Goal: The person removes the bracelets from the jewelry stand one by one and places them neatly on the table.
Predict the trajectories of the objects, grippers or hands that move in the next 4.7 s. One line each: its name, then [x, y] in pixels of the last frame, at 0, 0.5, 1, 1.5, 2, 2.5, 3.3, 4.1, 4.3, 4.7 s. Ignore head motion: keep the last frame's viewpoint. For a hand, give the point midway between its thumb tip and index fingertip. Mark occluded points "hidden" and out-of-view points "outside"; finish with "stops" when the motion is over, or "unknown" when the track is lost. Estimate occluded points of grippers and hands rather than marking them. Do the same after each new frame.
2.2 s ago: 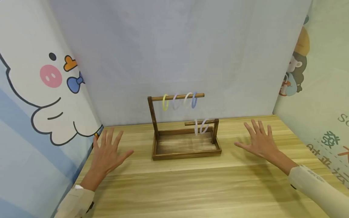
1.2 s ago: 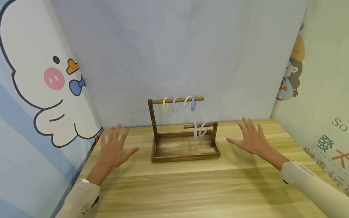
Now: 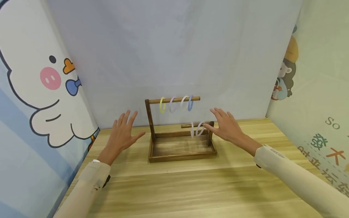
blue bangle bracelet: [190, 103] [190, 103] [190, 103] [190, 103] [190, 103] [191, 104] [194, 104] [200, 104] [205, 103] [207, 105]
left hand: [141, 122] [146, 113] [149, 109] stops
right hand: [204, 117] [195, 113] [188, 110] [184, 110] [184, 111] [185, 110] [193, 106] [202, 104] [205, 103] [208, 104]

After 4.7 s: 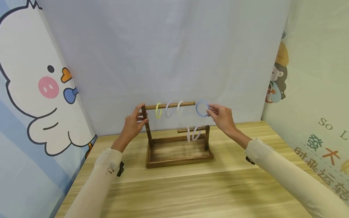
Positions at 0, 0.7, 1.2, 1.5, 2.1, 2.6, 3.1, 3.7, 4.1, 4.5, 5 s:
blue bangle bracelet: [203, 109] [193, 115] [181, 123] [176, 125] [167, 139] [162, 154] [157, 166] [155, 171] [155, 173] stops
right hand: [203, 108] [194, 113] [183, 120] [179, 122] [171, 135] [165, 148] [161, 159] [160, 163] [161, 166] stops

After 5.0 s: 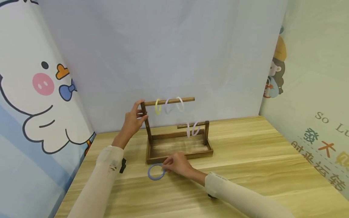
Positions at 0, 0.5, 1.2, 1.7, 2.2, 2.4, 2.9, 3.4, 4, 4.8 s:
right hand: [162, 163] [165, 161] [167, 145] [169, 132] [172, 122] [174, 120] [180, 116] [182, 112] [178, 107] [178, 107]

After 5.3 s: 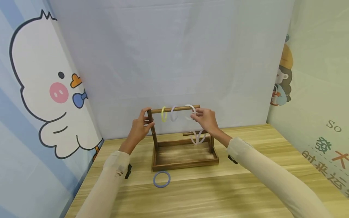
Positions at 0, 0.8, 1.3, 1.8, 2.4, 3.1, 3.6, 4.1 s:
white bangle bracelet: [190, 112] [197, 112] [203, 111] [202, 115] [192, 123] [179, 141] [177, 157] [177, 169]
right hand: [188, 113] [196, 112] [202, 111] [202, 114] [192, 121] [181, 138] [179, 151] [178, 163]

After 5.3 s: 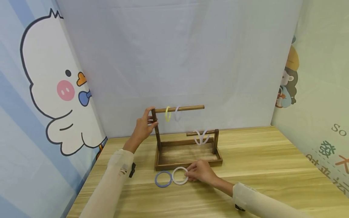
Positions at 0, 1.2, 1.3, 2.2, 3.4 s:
right hand: [183, 169] [184, 171] [184, 171] [176, 150] [172, 120]

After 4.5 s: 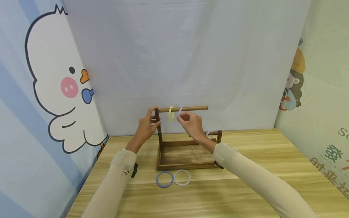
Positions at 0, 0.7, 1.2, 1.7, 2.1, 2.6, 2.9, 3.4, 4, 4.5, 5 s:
lavender bangle bracelet: [181, 114] [182, 113] [183, 114] [189, 114] [195, 114] [201, 114] [205, 114] [213, 113] [213, 118] [206, 133] [202, 156]
right hand: [176, 117] [178, 116] [184, 115] [191, 114] [196, 114] [202, 113] [207, 113] [212, 113] [213, 119] [208, 133] [205, 152]

